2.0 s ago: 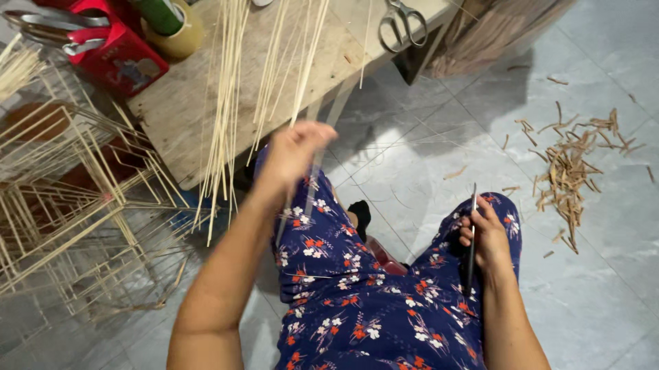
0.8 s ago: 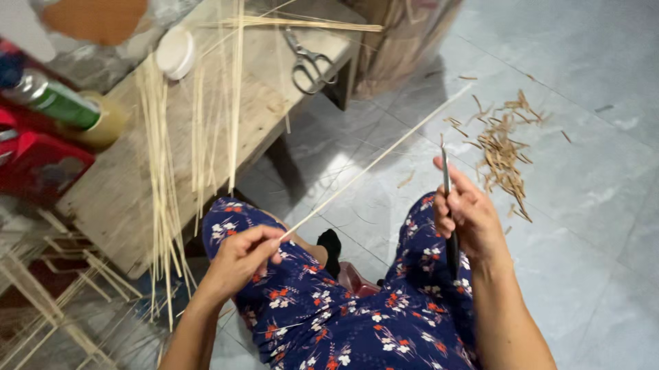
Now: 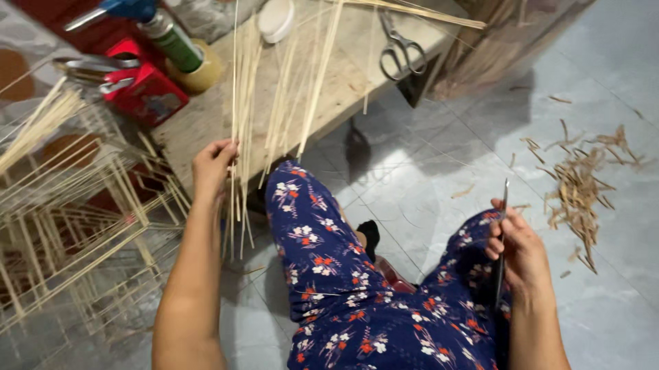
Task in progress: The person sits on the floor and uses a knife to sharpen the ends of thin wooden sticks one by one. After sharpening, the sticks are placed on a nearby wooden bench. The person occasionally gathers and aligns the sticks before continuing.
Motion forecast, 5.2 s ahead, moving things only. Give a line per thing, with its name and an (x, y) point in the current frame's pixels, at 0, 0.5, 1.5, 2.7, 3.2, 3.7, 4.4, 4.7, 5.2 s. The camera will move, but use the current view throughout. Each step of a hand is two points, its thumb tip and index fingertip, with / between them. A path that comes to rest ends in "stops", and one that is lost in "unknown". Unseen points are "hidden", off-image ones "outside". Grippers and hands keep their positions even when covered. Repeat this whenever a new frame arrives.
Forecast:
black-handled knife: (501, 242) (465, 255) (457, 259) (544, 278) (504, 315) (495, 311) stops
thin bamboo stick: hidden (320, 77) (330, 50) (498, 329) (486, 267) (484, 267) stops
left hand: (233, 145)/(236, 142) (253, 129)/(248, 125) (309, 127)/(304, 123) (488, 321)/(506, 322) (478, 272)/(494, 260) (477, 272)/(487, 262) (473, 267)/(482, 263) stops
right hand: (507, 221)/(496, 203) (463, 231)/(452, 221) (451, 233)/(442, 226) (554, 271)/(539, 233) (516, 319)/(502, 261) (508, 315)/(491, 260) stops

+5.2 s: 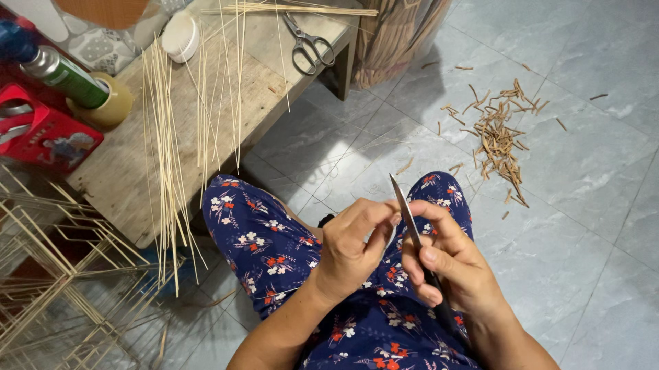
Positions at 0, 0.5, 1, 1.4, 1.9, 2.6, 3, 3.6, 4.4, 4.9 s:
black-handled knife: (419, 249) (427, 212) (486, 190) (516, 195) (530, 194) (457, 226) (442, 200) (450, 202) (479, 208) (465, 195)
thin bamboo stick: (397, 214) (430, 146) (373, 229) (301, 198) (305, 190) (260, 179) (308, 183) (364, 191) (358, 219) (368, 212)
left hand: (392, 216)/(393, 208) (412, 303)/(422, 303) (226, 290)/(247, 285) (154, 209)/(151, 214) (131, 199)/(120, 195) (126, 194)/(115, 190) (154, 184)/(147, 181) (210, 196)/(196, 172) (345, 228)/(355, 229) (347, 225)/(358, 229)
right hand: (427, 248)/(407, 209) (416, 207)/(405, 206) (480, 172)/(470, 174) (518, 175)/(508, 175) (532, 173)/(519, 176) (452, 204)/(431, 194) (451, 182)/(430, 159) (464, 183)/(442, 161) (484, 202)/(465, 165) (460, 190)/(464, 161)

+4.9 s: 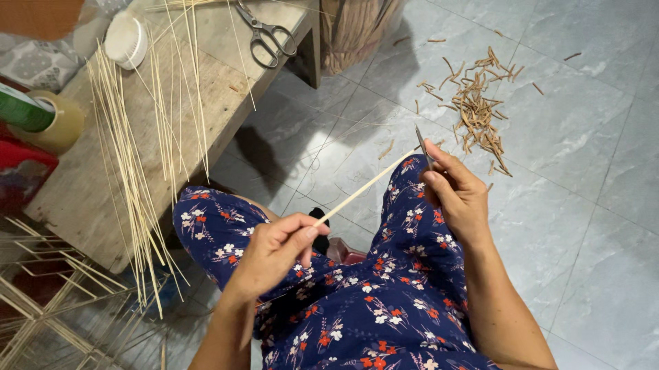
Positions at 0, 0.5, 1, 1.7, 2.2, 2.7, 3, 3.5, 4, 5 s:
black-handled knife: (433, 180) (422, 162) (413, 194) (498, 166) (447, 193) (360, 238) (362, 244) stops
thin bamboo stick: (335, 211) (372, 238) (366, 182) (380, 203) (246, 190) (317, 202) (327, 206) (330, 208) (327, 208) (320, 205)
left hand: (314, 227)/(328, 229) (378, 245)/(380, 238) (356, 197)/(368, 200) (250, 215)/(253, 210) (199, 193)/(191, 191) (316, 199)/(309, 194) (329, 206)/(322, 202) (328, 207)/(322, 205) (325, 207)/(319, 207) (317, 207)/(311, 207)
right hand: (428, 176)/(429, 145) (423, 152)/(425, 135) (405, 174)/(388, 169) (506, 133)/(492, 136) (378, 189)/(376, 195) (358, 227)/(338, 189) (357, 234)/(339, 198) (359, 235)/(341, 201) (356, 234)/(339, 200) (350, 227)/(330, 195)

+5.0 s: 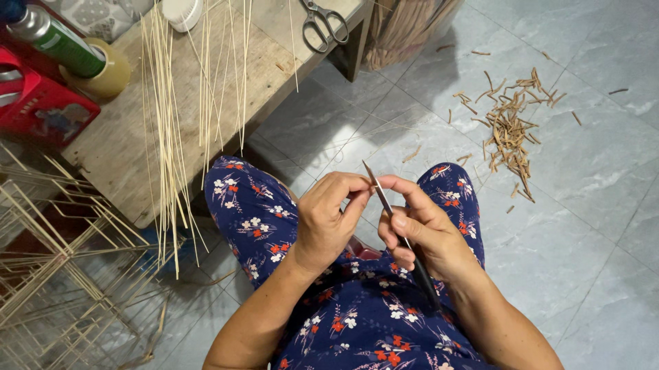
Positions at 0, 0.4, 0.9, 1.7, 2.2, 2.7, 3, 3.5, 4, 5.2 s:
black-handled knife: (401, 233) (397, 234) (393, 233) (396, 244) (406, 212) (449, 200) (415, 211) (405, 220) (414, 214) (382, 209)
thin bamboo stick: (371, 188) (365, 188) (364, 188) (345, 184) (257, 175) (255, 175) (367, 182) (372, 183) (337, 196) (113, 101)
thin bamboo sliver: hidden hidden hidden hidden hidden hidden hidden hidden (399, 196) (366, 170)
left hand: (367, 189)/(362, 188) (365, 191)/(357, 180) (361, 191)/(356, 185) (333, 176)/(334, 170) (135, 157)/(143, 163) (177, 180)/(182, 178) (367, 231)/(378, 224) (381, 263)/(395, 255) (330, 238)/(337, 229) (107, 209)/(103, 209)
right hand: (396, 214)/(378, 181) (388, 215)/(372, 183) (383, 217)/(367, 188) (369, 212)/(358, 191) (393, 192)/(386, 175) (439, 168)/(434, 166) (401, 188)/(386, 201) (385, 202)/(382, 210) (396, 197)/(396, 199) (362, 184)/(358, 180)

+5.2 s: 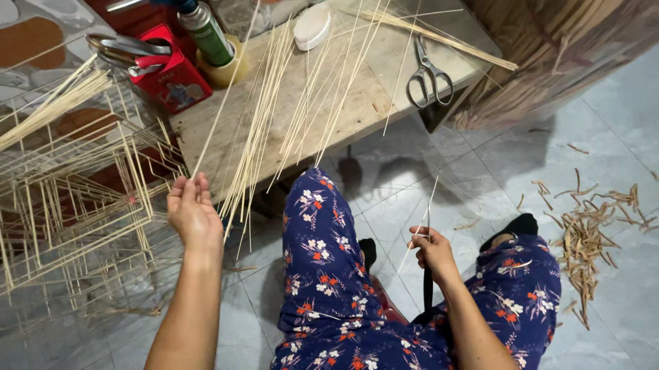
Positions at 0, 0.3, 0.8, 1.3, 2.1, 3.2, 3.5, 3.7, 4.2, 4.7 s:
black-handled knife: (427, 269) (425, 270) (424, 276) (422, 277) (425, 274) (476, 259) (491, 264) (473, 266) (540, 280) (486, 317)
thin bamboo stick: (227, 92) (243, 105) (247, 117) stops
thin bamboo sliver: (420, 221) (420, 214) (402, 235) stops
thin bamboo stick: (348, 87) (348, 87) (348, 87) (348, 87) (364, 62) (452, 268) (448, 268) (446, 275) (430, 275) (441, 293)
left hand: (188, 183)/(184, 182) (199, 186)/(195, 181) (218, 174)/(202, 163) (329, 150)/(316, 133) (330, 134)/(330, 124) (363, 317)/(360, 313) (351, 280)/(358, 268) (416, 278)/(421, 266) (406, 272)/(414, 276) (408, 287)/(417, 286)
right hand: (415, 237)/(412, 231) (410, 238)/(408, 230) (408, 241)/(406, 232) (407, 245)/(404, 237) (410, 242)/(407, 235) (478, 234)/(468, 231) (491, 242)/(479, 240) (466, 248)/(454, 249) (569, 261)/(529, 235) (486, 284)/(478, 248)

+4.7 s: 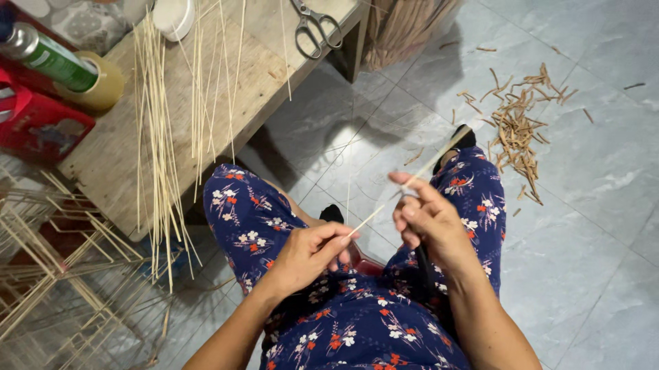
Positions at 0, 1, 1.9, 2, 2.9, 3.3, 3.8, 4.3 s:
black-handled knife: (417, 236) (394, 244) (425, 219) (422, 218) (425, 229) (399, 250) (396, 259) (405, 246)
thin bamboo stick: (355, 230) (365, 228) (320, 264) (319, 265) (308, 245) (326, 252) (337, 250) (336, 258)
left hand: (346, 237)/(356, 234) (351, 242)/(357, 242) (314, 269)/(322, 270) (314, 271)/(322, 270) (301, 255)/(310, 249) (333, 254)/(343, 244) (350, 247)/(360, 247) (353, 256)/(363, 252)
right hand: (406, 207)/(394, 177) (378, 237)/(370, 221) (413, 200)/(405, 194) (411, 196)/(406, 193) (414, 202)/(401, 175) (379, 229)/(367, 210) (379, 240)/(367, 227) (392, 227)/(379, 228)

